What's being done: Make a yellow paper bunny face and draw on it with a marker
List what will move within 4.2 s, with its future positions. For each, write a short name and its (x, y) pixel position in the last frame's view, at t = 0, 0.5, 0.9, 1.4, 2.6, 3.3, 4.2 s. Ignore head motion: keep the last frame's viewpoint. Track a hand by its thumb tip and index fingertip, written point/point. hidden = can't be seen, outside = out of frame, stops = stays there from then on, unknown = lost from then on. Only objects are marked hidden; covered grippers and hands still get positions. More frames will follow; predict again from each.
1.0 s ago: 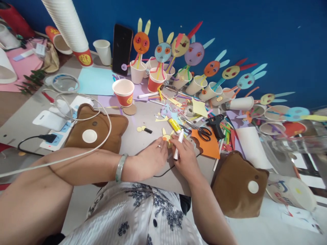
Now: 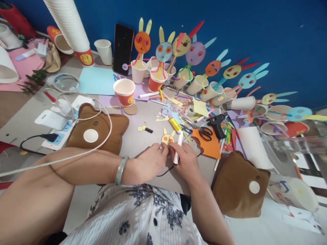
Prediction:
white marker with black end: (178, 148) (179, 148) (178, 148) (181, 148) (199, 154) (195, 155) (194, 153)
right hand: (172, 148)/(168, 145) (172, 148)/(169, 146) (171, 148)/(168, 147) (174, 148)/(170, 145) (193, 152)/(193, 138) (187, 149)/(185, 143) (184, 147)/(184, 145)

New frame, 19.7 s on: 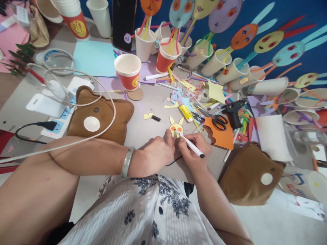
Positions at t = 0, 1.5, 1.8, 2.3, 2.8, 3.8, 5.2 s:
white marker with black end: (192, 145) (195, 145) (196, 146) (197, 145) (201, 147) (191, 145) (191, 146)
right hand: (182, 138)/(183, 140) (186, 138)/(188, 140) (186, 137)/(188, 140) (188, 137)/(189, 140) (190, 138)/(192, 140) (181, 138)/(183, 139) (181, 139)/(182, 140)

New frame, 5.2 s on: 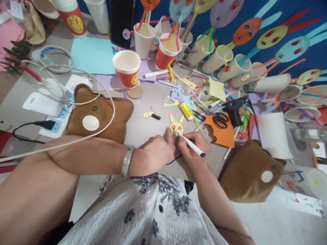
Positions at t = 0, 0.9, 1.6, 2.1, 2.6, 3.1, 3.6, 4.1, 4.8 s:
white marker with black end: (192, 144) (196, 145) (199, 144) (198, 143) (198, 144) (202, 146) (212, 144) (211, 145) (208, 145)
right hand: (181, 137)/(183, 138) (184, 136)/(187, 138) (188, 136)/(190, 138) (188, 136)/(189, 138) (188, 136)/(190, 139) (189, 136)/(192, 138) (203, 135)/(204, 141) (202, 135)/(205, 138) (196, 136)/(200, 137)

